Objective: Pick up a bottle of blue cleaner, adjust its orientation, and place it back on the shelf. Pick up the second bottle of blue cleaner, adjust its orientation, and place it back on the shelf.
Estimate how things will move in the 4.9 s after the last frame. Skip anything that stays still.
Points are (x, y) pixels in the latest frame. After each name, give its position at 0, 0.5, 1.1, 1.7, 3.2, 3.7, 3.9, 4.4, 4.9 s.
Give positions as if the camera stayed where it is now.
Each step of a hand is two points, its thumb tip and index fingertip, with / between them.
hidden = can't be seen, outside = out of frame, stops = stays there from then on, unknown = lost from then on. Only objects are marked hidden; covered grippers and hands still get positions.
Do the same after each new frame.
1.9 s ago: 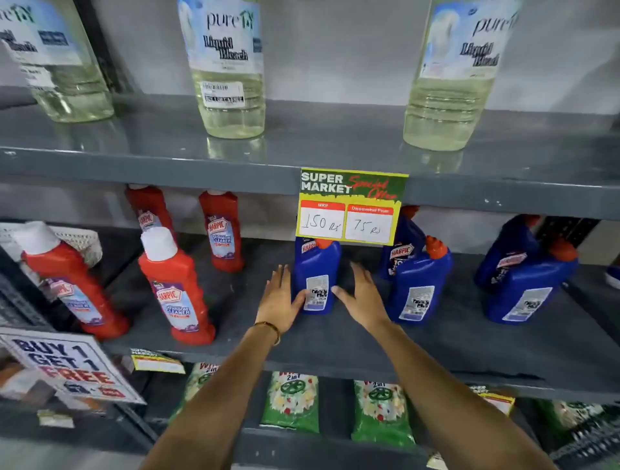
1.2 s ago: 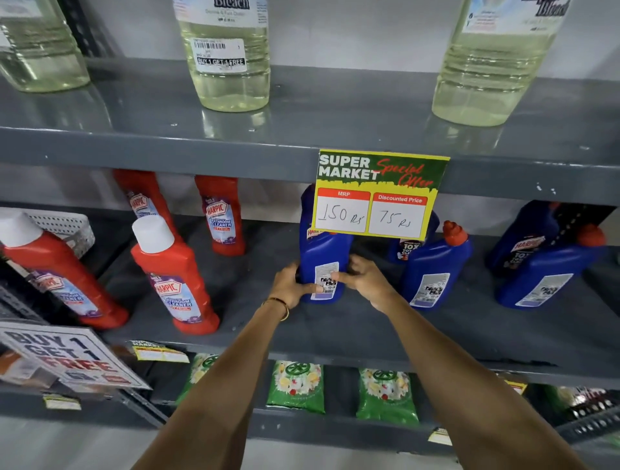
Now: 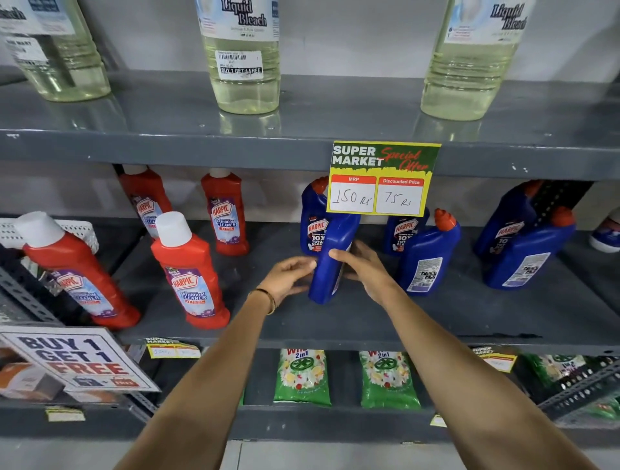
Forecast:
blue Harpic cleaner bottle with orange cap: (427, 256) (427, 256) (427, 256) (427, 256) (428, 257) (432, 253) (444, 245) (457, 252) (444, 246)
left hand: (316, 265)/(320, 263) (324, 273)/(331, 272) (331, 283)/(313, 267) (332, 288)/(314, 273) (421, 285)/(403, 267) (429, 282)/(411, 264) (445, 275)/(427, 262) (456, 274)/(440, 265) (428, 266)/(433, 267)
right hand: (329, 253)/(331, 240) (335, 249)/(330, 239) (329, 261)/(331, 234) (330, 268)/(331, 238) (437, 273)/(433, 258) (445, 263)/(438, 249) (451, 254)/(447, 232) (449, 257)/(452, 233) (447, 252)/(440, 234)

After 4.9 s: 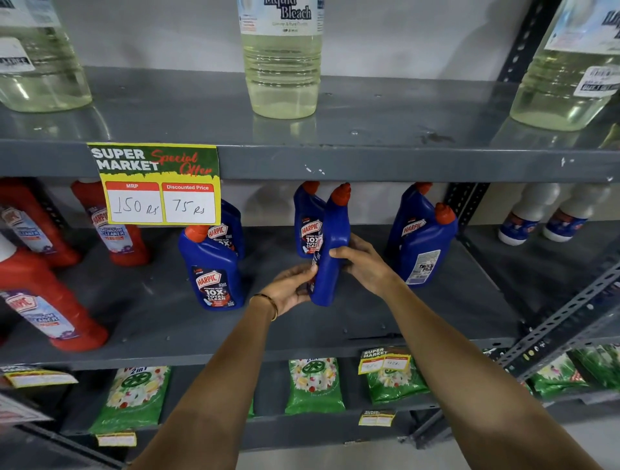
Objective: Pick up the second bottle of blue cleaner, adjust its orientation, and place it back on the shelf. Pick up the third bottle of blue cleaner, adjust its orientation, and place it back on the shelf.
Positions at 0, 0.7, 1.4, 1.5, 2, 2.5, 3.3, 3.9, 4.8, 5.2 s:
blue Harpic cleaner bottle with orange cap: (330, 248) (323, 261) stops
blue Harpic cleaner bottle with orange cap: (426, 249) (426, 249) (426, 249) (426, 249) (426, 249) (426, 247) (447, 243) (456, 244) (446, 254) (443, 260)
left hand: (317, 269)/(322, 270) (331, 290)/(307, 274) (327, 301)/(311, 296) (330, 304)/(314, 300) (394, 291)/(368, 279) (419, 275)/(403, 255) (456, 267)/(431, 259) (437, 264)/(440, 265) (434, 285)/(413, 275) (438, 291)/(419, 278)
right hand: (327, 254)/(324, 236) (327, 274)/(324, 243) (354, 275)/(369, 258) (368, 279)/(385, 266) (429, 273)/(447, 266) (430, 262)/(431, 249) (431, 250)/(435, 229) (455, 244)/(451, 232) (455, 264)/(449, 235) (448, 292)/(442, 274)

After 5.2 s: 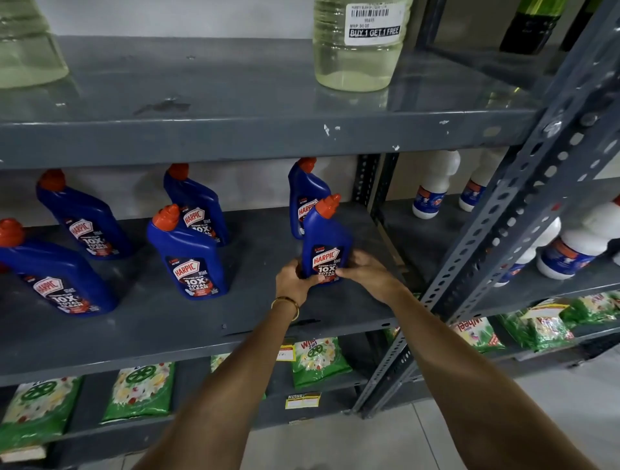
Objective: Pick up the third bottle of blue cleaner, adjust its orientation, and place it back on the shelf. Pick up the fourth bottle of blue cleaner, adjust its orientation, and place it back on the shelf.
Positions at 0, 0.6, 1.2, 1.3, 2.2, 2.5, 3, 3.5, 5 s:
blue Harpic cleaner bottle with orange cap: (188, 256) (188, 256) (188, 256) (188, 256) (188, 256) (188, 256) (188, 256) (187, 257) (176, 291)
blue Harpic cleaner bottle with orange cap: (325, 244) (327, 247) (331, 271) stops
left hand: (324, 277)/(310, 264) (320, 281)/(308, 270) (322, 309)/(307, 294) (322, 310)/(307, 296) (322, 312)/(308, 298) (312, 319)/(297, 295) (198, 327)/(192, 305) (183, 298)/(175, 279) (174, 321)/(172, 310)
right hand: (335, 277)/(336, 258) (329, 283)/(336, 270) (335, 309)/(342, 295) (335, 312)/(342, 296) (336, 314)/(341, 299) (338, 319)/(343, 299) (272, 321)/(287, 318) (208, 289)/(238, 270) (207, 315)/(211, 310)

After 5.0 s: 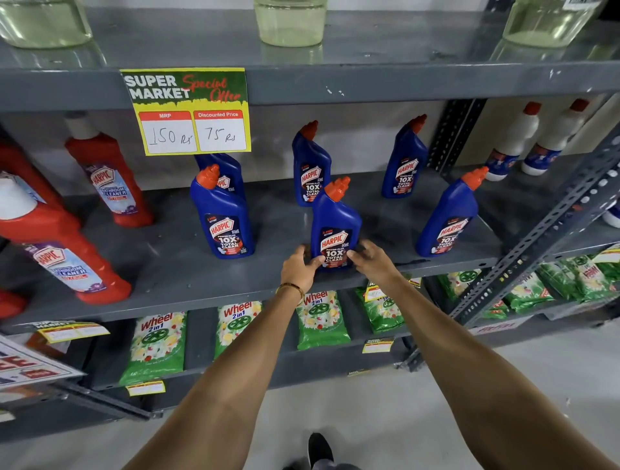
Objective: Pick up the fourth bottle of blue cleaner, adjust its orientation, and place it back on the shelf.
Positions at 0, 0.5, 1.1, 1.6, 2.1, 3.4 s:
blue Harpic cleaner bottle with orange cap: (222, 217) (222, 217) (222, 217) (222, 217) (222, 218) (218, 242)
left hand: (324, 256)/(313, 250) (325, 256)/(314, 252) (300, 266)/(288, 255) (214, 273)/(208, 267) (210, 249)/(198, 241) (211, 266)/(204, 265)
right hand: (346, 252)/(347, 249) (350, 252)/(349, 246) (347, 263)/(361, 253) (283, 278)/(296, 270) (239, 244)/(261, 233) (238, 259)/(245, 257)

